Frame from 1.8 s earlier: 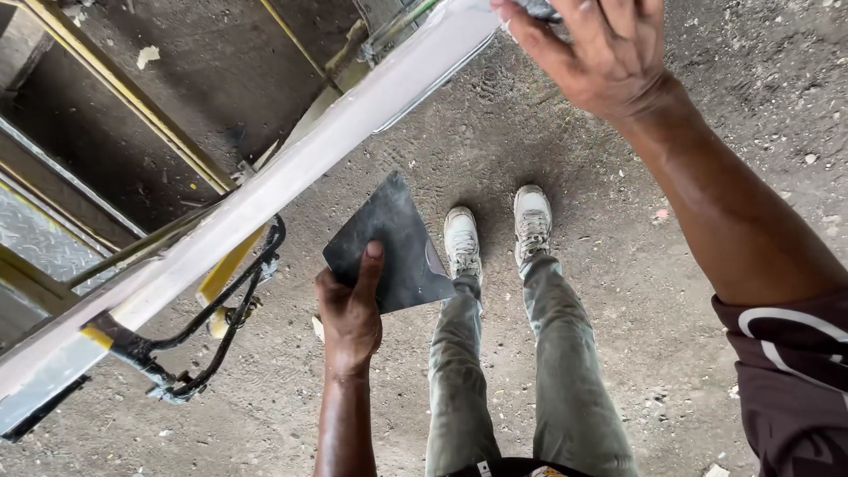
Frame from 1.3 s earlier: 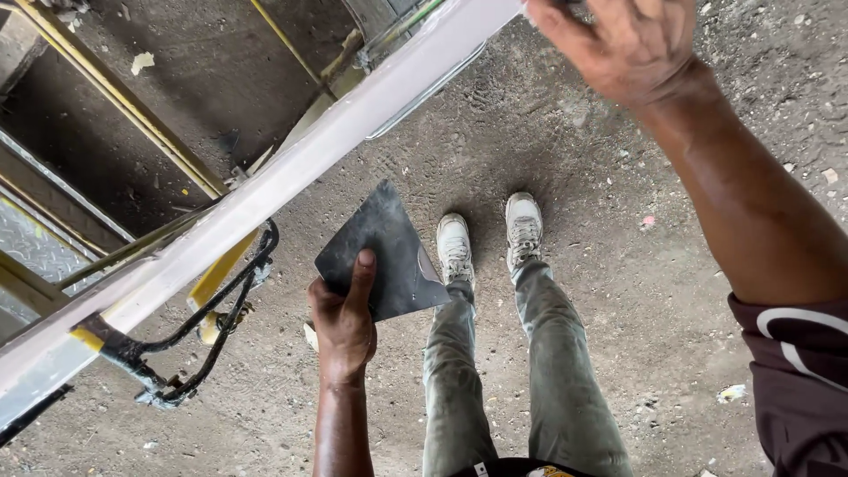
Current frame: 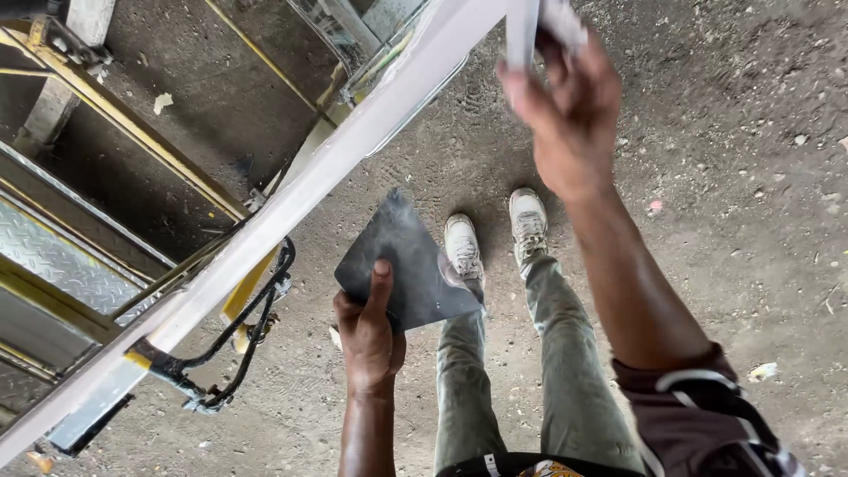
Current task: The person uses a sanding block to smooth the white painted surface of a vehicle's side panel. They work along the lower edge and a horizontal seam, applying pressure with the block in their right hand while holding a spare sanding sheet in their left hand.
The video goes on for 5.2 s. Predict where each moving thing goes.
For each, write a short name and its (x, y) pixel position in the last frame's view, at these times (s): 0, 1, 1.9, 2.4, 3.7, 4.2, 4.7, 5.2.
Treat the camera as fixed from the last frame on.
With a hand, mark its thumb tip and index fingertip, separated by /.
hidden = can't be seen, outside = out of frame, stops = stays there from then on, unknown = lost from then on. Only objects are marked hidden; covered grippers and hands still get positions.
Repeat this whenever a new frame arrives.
large gray metal putty spreader: (403, 269) (396, 277) (305, 359) (301, 346) (278, 412) (311, 408) (300, 424) (318, 423)
small gray metal putty spreader: (525, 29) (480, 247) (343, 158) (349, 372) (198, 287) (310, 344) (282, 368) (299, 371)
left hand: (383, 267)/(384, 299) (367, 280)/(378, 279) (282, 360)/(298, 352) (278, 347)/(282, 344) (259, 411)/(273, 401) (286, 408)/(299, 392) (279, 430)/(287, 412) (298, 432)/(312, 414)
right hand: (500, 87)/(520, 24) (490, 304)/(463, 252) (326, 188)/(355, 135) (371, 421)/(343, 373) (171, 319)/(211, 270) (339, 343)/(324, 333) (275, 305)/(233, 279) (293, 256)/(236, 249)

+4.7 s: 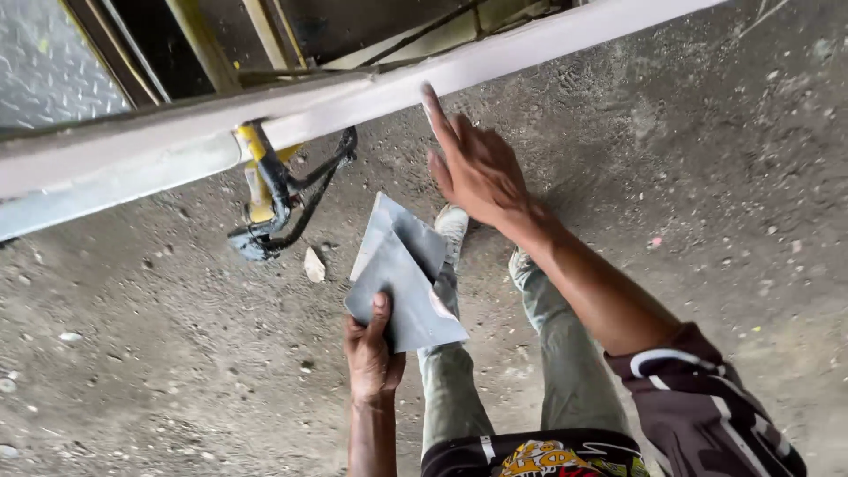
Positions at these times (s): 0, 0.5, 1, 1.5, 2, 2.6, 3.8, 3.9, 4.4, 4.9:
large gray metal putty spreader: (401, 299) (408, 309) (446, 307) (467, 312) (441, 329) (480, 330) (565, 319) (567, 317) (640, 282) (675, 241)
small gray metal putty spreader: (401, 232) (404, 246) (443, 243) (460, 248) (430, 265) (466, 269) (544, 254) (547, 252) (626, 201) (701, 138)
left hand: (379, 298)/(383, 284) (388, 311)/(395, 299) (426, 309)/(433, 300) (447, 314)/(449, 299) (420, 333)/(425, 319) (460, 336)/(470, 323) (544, 324)/(546, 309) (547, 323)/(551, 308) (613, 281)/(615, 264) (650, 234)/(643, 219)
right hand: (428, 158)/(437, 95) (459, 116)/(450, 65) (612, 73)/(632, 0) (702, 47)/outside (467, 115)/(426, 30) (559, 85)/(487, 21) (841, 5)/outside outside outside/(837, 158) (714, 294)/(710, 255)

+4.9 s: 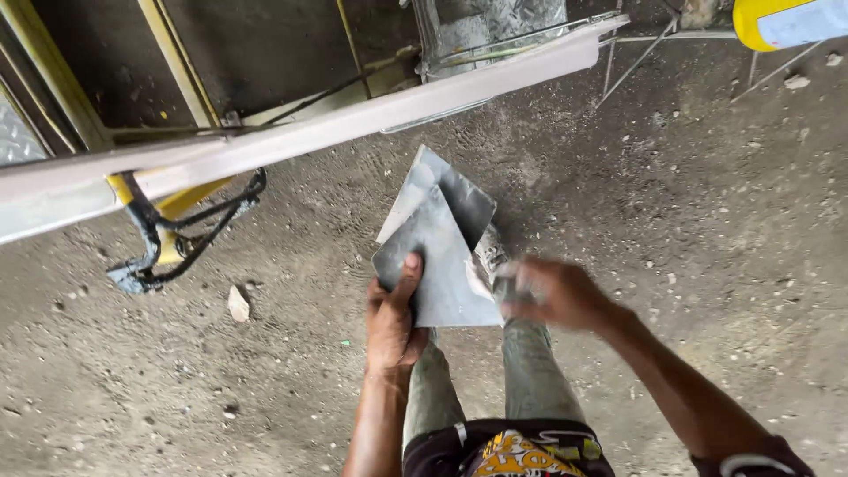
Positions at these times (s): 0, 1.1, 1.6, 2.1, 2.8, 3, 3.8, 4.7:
large gray metal putty spreader: (436, 265) (384, 279) (400, 273) (403, 274) (399, 276) (404, 274) (434, 270) (378, 292)
small gray metal putty spreader: (444, 188) (395, 222) (409, 217) (412, 218) (407, 221) (412, 218) (446, 205) (387, 237)
left hand: (411, 259)/(418, 249) (368, 273)/(377, 269) (382, 269)/(391, 270) (386, 269)/(395, 266) (381, 271)/(391, 269) (385, 268)/(397, 267) (421, 269)/(426, 281) (364, 287)/(373, 285)
right hand: (506, 309)/(504, 278) (501, 65)/(534, 66) (474, 73)/(520, 61) (487, 66)/(511, 78) (545, 43)/(572, 68) (597, 45)/(612, 78) (483, 214)/(511, 165) (414, 162)/(451, 117)

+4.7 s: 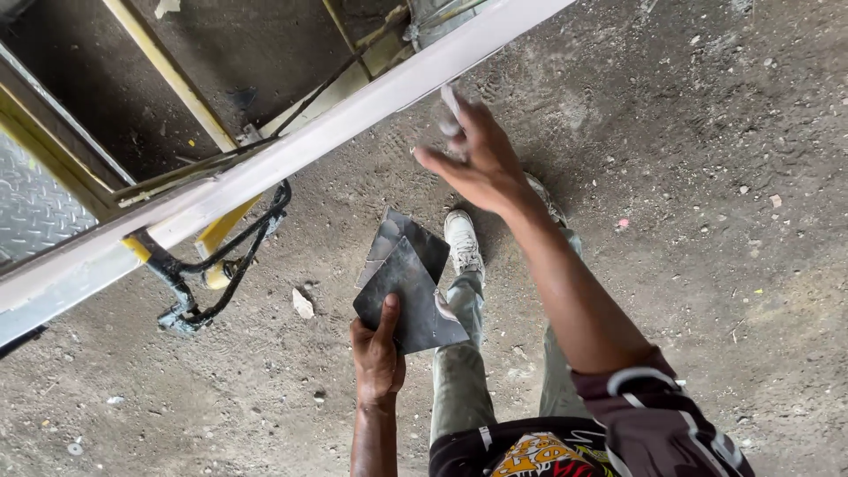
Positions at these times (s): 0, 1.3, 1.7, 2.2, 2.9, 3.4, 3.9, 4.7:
large gray metal putty spreader: (407, 302) (688, 183) (720, 143) (745, 159) (604, 184) (654, 221) (533, 277) (453, 359)
small gray metal putty spreader: (407, 241) (821, 144) (769, 183) (759, 178) (722, 193) (644, 290) (605, 327) (566, 308)
left hand: (390, 301)/(401, 295) (689, 186)/(678, 201) (728, 153)/(705, 160) (722, 147)/(731, 152) (591, 173)/(597, 178) (651, 239)/(657, 197) (526, 272)/(533, 289) (439, 360)/(459, 374)
right hand: (419, 155)/(455, 89) (793, 205)/(813, 150) (764, 241)/(752, 195) (762, 239)/(744, 193) (715, 248)/(715, 200) (615, 324)/(622, 277) (586, 390)/(599, 350) (567, 348)/(551, 321)

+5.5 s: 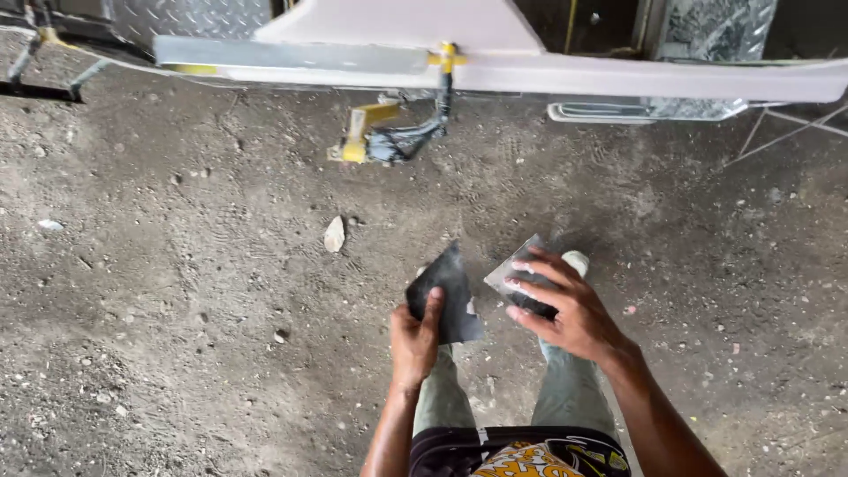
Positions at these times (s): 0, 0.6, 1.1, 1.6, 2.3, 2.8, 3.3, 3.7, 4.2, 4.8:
large gray metal putty spreader: (445, 297) (336, 313) (272, 375) (15, 294) outside outside outside outside outside outside
small gray metal putty spreader: (525, 277) (402, 379) (486, 294) outside outside outside outside outside outside outside
left hand: (439, 288)/(446, 307) (323, 316)/(342, 328) (217, 368)/(266, 347) outside/(31, 264) outside outside outside outside outside outside
right hand: (513, 313)/(510, 284) (387, 436)/(381, 394) (533, 319)/(492, 255) (199, 356)/(195, 275) outside outside outside outside outside outside

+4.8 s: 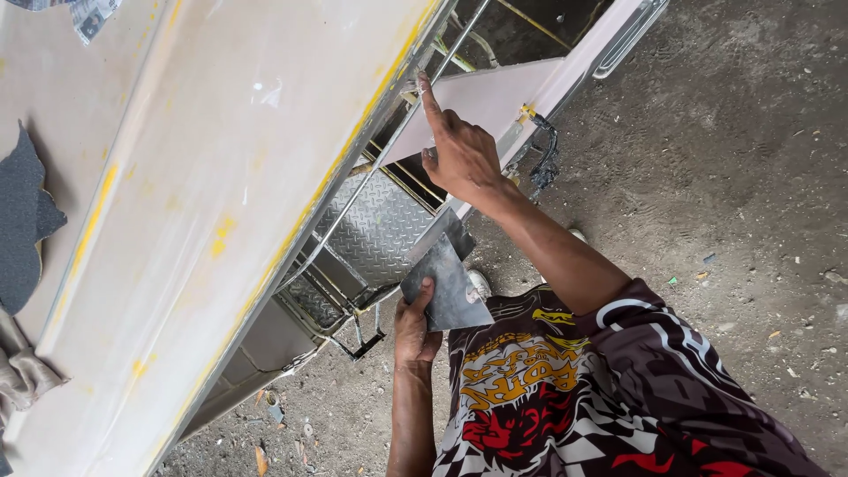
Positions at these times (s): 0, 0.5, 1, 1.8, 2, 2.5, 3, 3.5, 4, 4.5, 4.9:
large gray metal putty spreader: (445, 286) (445, 289) (444, 289) (440, 291) (442, 290) (439, 293) (437, 294) (437, 293) (427, 293) (443, 286) (435, 288)
small gray metal putty spreader: (447, 232) (445, 234) (444, 235) (440, 238) (442, 237) (440, 238) (439, 242) (437, 240) (415, 239) (409, 231) (414, 231)
left hand: (426, 283)/(433, 275) (425, 285)/(432, 278) (425, 286)/(433, 280) (421, 287)/(429, 279) (422, 285)/(430, 279) (420, 288)/(430, 282) (418, 290)/(428, 284) (417, 290)/(425, 284) (405, 290)/(416, 281) (437, 285)/(447, 292) (421, 287)/(433, 288)
right hand: (429, 159)/(432, 77) (422, 149)/(426, 70) (415, 158)/(431, 79) (421, 114)/(467, 52) (425, 140)/(442, 74) (391, 167)/(428, 95) (379, 171)/(420, 95) (388, 162)/(433, 92) (449, 280)/(421, 212) (498, 303)/(439, 252) (483, 267)/(464, 211)

